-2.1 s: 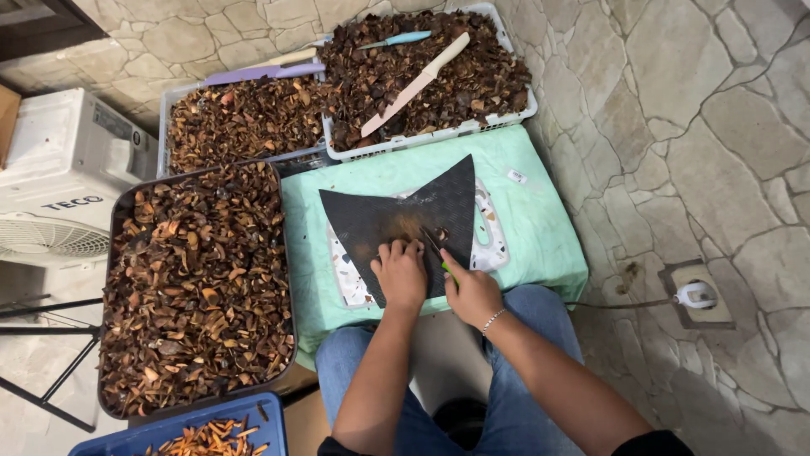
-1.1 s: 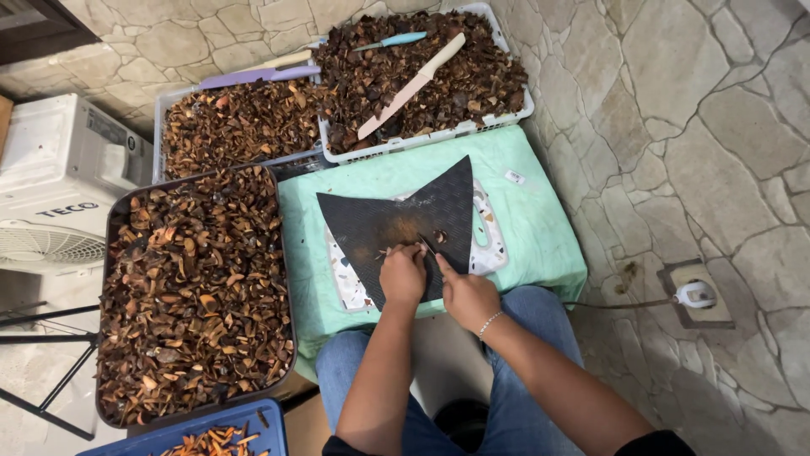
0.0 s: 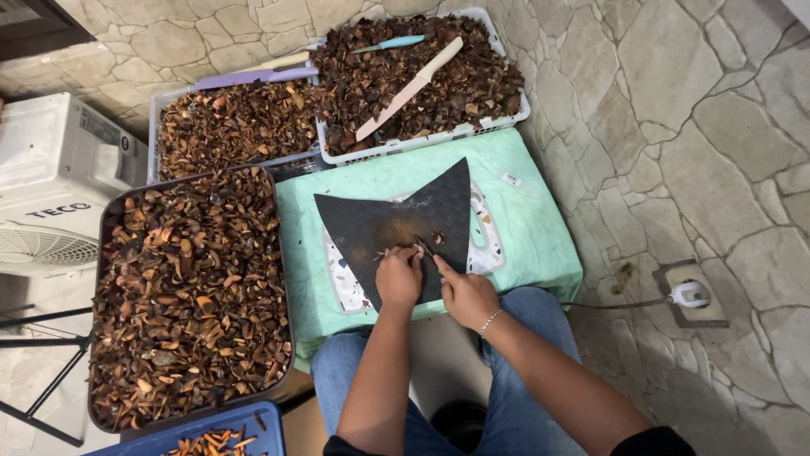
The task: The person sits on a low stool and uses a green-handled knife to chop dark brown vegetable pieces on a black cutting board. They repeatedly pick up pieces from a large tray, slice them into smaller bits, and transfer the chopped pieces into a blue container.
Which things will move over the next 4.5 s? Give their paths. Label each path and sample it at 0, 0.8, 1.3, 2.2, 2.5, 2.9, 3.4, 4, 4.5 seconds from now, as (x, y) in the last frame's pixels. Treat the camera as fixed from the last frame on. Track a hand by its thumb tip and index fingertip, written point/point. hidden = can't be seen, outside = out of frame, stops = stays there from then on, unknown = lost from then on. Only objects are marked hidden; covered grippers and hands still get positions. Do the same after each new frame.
green-handled knife: (438, 262) (435, 260) (432, 259) (433, 258) (432, 259) (432, 260) (437, 263) (430, 278) (431, 260)
dark brown vegetable piece: (416, 252) (415, 253) (415, 253) (414, 252) (415, 253) (414, 253) (410, 256) (408, 255) (381, 254)
left hand: (419, 256)/(418, 250) (419, 256)/(418, 251) (418, 257)/(418, 250) (418, 256)/(418, 252) (417, 257)/(418, 253) (417, 256)/(416, 254) (415, 264)/(415, 259) (406, 282)/(413, 251) (391, 278)/(370, 247)
right hand: (446, 286)/(434, 258) (446, 284)/(433, 258) (444, 284)/(432, 260) (445, 286)/(431, 258) (445, 285)/(432, 257) (443, 286)/(428, 259) (445, 288)/(432, 259) (439, 289)/(421, 268) (439, 285)/(430, 261)

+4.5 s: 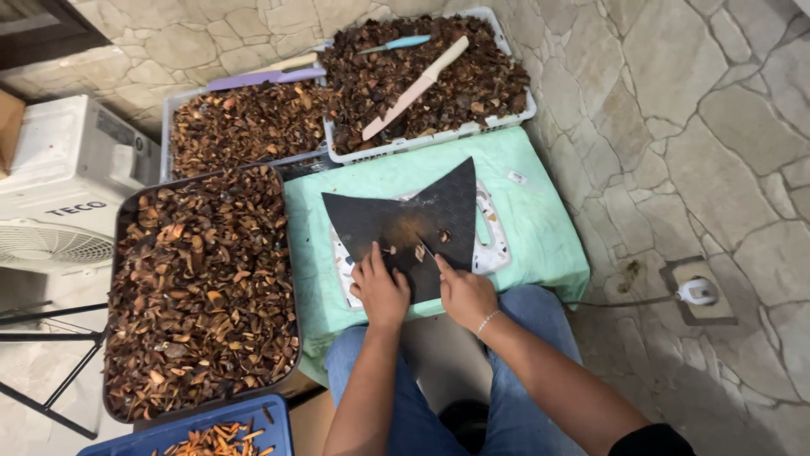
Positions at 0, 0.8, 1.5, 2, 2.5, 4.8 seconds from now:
green-handled knife: (437, 258) (465, 232) (437, 248) stops
small pale-brown vegetable slice: (419, 252) (394, 254) (395, 246) stops
left hand: (396, 276)/(376, 245) (400, 267)/(398, 257) (384, 259)/(378, 249) (378, 257)/(375, 257) (374, 259)/(375, 256) unknown
right hand: (444, 283)/(435, 259) (468, 247)/(463, 225) (447, 264)/(439, 245) (448, 270)/(440, 248) (451, 271)/(443, 249) (461, 265)/(457, 241)

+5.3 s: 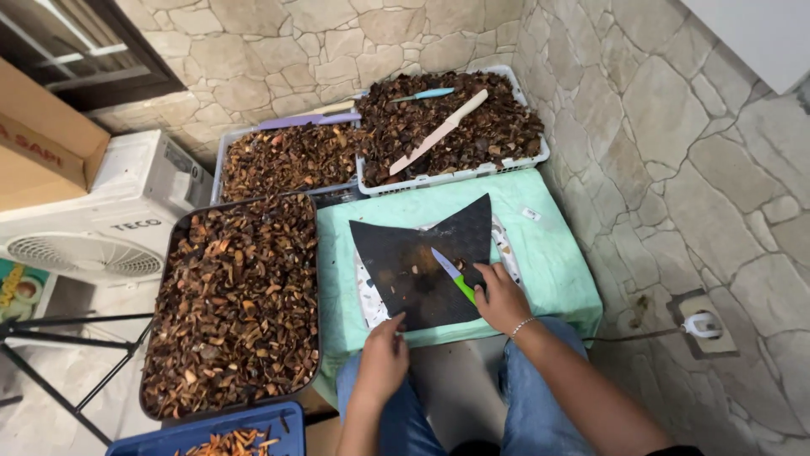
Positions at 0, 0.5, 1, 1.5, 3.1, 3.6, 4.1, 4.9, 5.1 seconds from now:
left hand: (397, 338)/(402, 311) (404, 294)/(398, 285) (405, 278)/(405, 271) (409, 273)/(406, 272) unknown

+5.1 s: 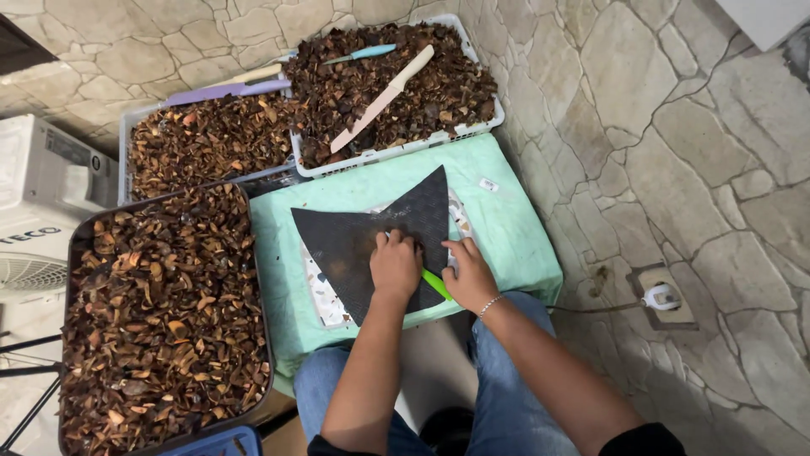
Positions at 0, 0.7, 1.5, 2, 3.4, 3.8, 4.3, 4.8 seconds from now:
green-handled knife: (423, 271) (412, 265) (405, 280) stops
dark brown vegetable piece: (406, 238) (380, 266) stops
left hand: (421, 254)/(411, 246) (385, 279)/(374, 261) stops
right hand: (450, 268)/(443, 245) (424, 285)/(421, 267) (416, 292)/(404, 275) (414, 296)/(402, 275) (413, 292)/(402, 277) (412, 293)/(400, 276) (410, 289)/(400, 270) (409, 291)/(398, 276)

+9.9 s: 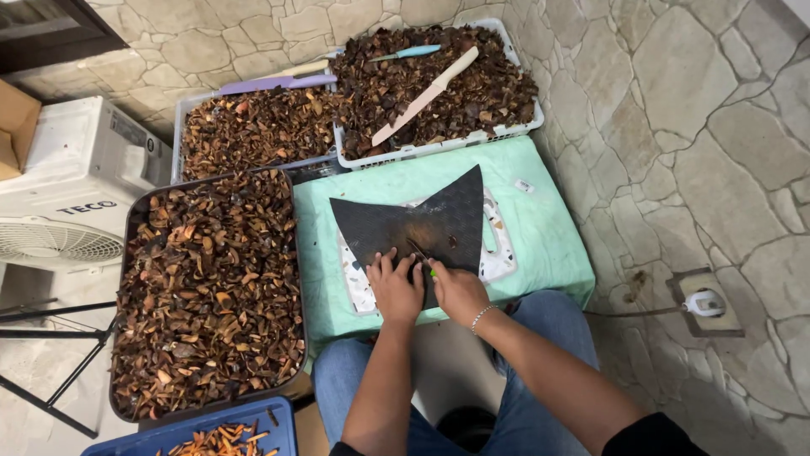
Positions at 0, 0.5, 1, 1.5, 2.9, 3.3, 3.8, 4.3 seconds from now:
green-handled knife: (429, 265) (428, 262) (422, 266) (429, 268) (445, 258) stops
left hand: (419, 266)/(413, 257) (416, 266)/(413, 262) (417, 268)/(415, 265) (418, 267)/(414, 264) (411, 279)/(405, 259) (406, 280)/(409, 257) (409, 274)/(417, 258) (412, 272)/(410, 270)
right hand: (435, 279)/(429, 261) (434, 280)/(427, 263) (434, 284)/(422, 264) (437, 285)/(428, 268) (451, 278)/(444, 262) (452, 280)/(439, 262) (456, 276)/(452, 243) (460, 274)/(457, 241)

